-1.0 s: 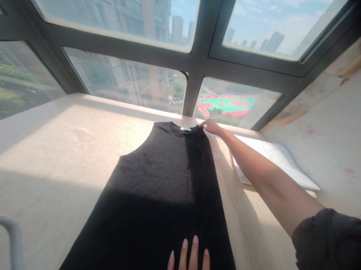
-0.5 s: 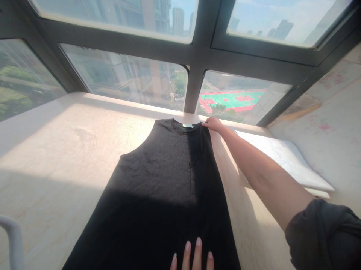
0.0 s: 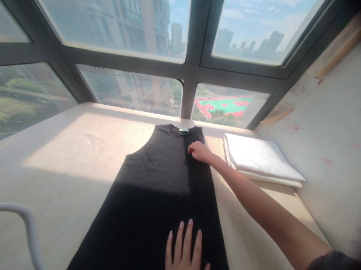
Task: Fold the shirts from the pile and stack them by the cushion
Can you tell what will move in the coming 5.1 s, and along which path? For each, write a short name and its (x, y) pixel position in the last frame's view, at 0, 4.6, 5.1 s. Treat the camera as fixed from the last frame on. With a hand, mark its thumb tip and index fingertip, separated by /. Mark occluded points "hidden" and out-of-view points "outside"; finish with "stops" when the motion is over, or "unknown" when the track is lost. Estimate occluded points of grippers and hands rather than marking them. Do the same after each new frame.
black sleeveless shirt: (164, 195) (202, 195) (203, 190)
right hand: (195, 151)/(190, 152) (176, 134)/(175, 130) (179, 125)/(179, 122)

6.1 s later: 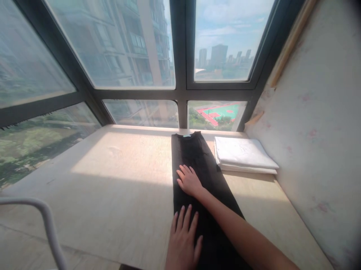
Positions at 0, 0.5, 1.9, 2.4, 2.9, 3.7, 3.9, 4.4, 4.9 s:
black sleeveless shirt: (206, 204) (198, 197) (195, 196) (196, 196) (196, 208) (191, 179) (192, 179) (193, 186) (195, 202)
right hand: (178, 181)/(176, 173) (190, 193)/(188, 181) outside/(233, 254) (252, 257)/(234, 248) (251, 242)/(241, 239) (214, 168)/(208, 159) (204, 176)/(199, 167) (199, 191)/(196, 179) (199, 207)/(193, 191)

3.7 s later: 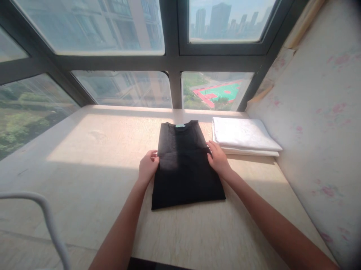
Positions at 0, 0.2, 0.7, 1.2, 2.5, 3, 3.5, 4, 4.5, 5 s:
black sleeveless shirt: (185, 165) (186, 165) (187, 172) (189, 189) (186, 191) (186, 193) (192, 202) (185, 171) (185, 171) (189, 197)
left hand: (159, 156)/(159, 151) (175, 165)/(175, 153) (185, 183)/(183, 168) (187, 196)/(189, 178) (166, 251)/(178, 234) (148, 251)/(160, 237) (146, 238)/(146, 232) (164, 159)/(160, 149) (174, 167)/(170, 158) (164, 200)/(162, 192)
right hand: (210, 153)/(204, 143) (199, 161)/(194, 152) (193, 177)/(191, 165) (194, 193)/(187, 178) (231, 218)/(225, 219) (238, 233)/(222, 227) (253, 210)/(245, 202) (204, 155)/(198, 144) (199, 160)/(198, 151) (218, 189)/(220, 174)

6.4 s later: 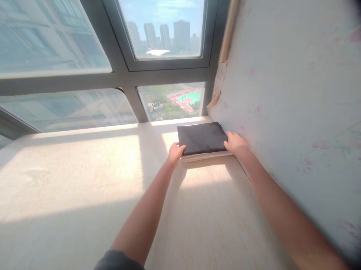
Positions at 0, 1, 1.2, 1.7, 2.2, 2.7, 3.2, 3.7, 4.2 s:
left hand: (184, 137)/(183, 138) (147, 199)/(151, 197) stops
right hand: (226, 140)/(226, 135) (179, 195)/(177, 197) (179, 195)/(177, 196) (180, 194)/(177, 196) (180, 193)/(177, 193) (181, 192)/(177, 194) (192, 163)/(188, 164) (202, 143)/(201, 142) (205, 139)/(204, 140)

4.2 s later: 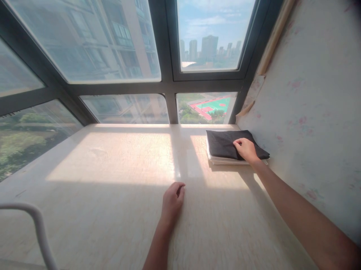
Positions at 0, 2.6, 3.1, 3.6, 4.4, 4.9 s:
black sleeveless shirt: (234, 145) (193, 193) (192, 180) (179, 201) (137, 188) (124, 200)
left hand: (182, 188)/(185, 187) (169, 183)/(168, 180) (160, 186)/(159, 184) (142, 195)/(143, 187) (104, 174)/(104, 165) (123, 165)/(121, 155)
right hand: (235, 143)/(234, 145) (193, 150)/(183, 152) (226, 121)/(215, 112) (224, 175)/(222, 174) (227, 186)/(224, 186) (227, 186)/(224, 187)

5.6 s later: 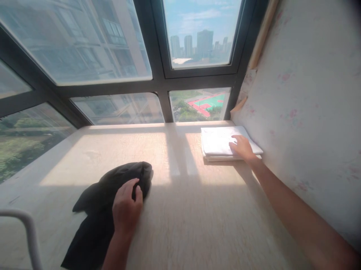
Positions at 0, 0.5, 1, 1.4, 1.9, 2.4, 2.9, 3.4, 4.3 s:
white shirt: (227, 141) (223, 142) (223, 142) (223, 142) (216, 148) (197, 166) (151, 207) (145, 201) (174, 202)
left hand: (141, 189)/(142, 181) (174, 193)/(177, 194) (173, 194)/(176, 194) (173, 194)/(176, 194) (173, 194)/(177, 194) (171, 192)/(175, 190) (168, 196)/(149, 172) (133, 169)/(125, 189) (162, 186)/(164, 186)

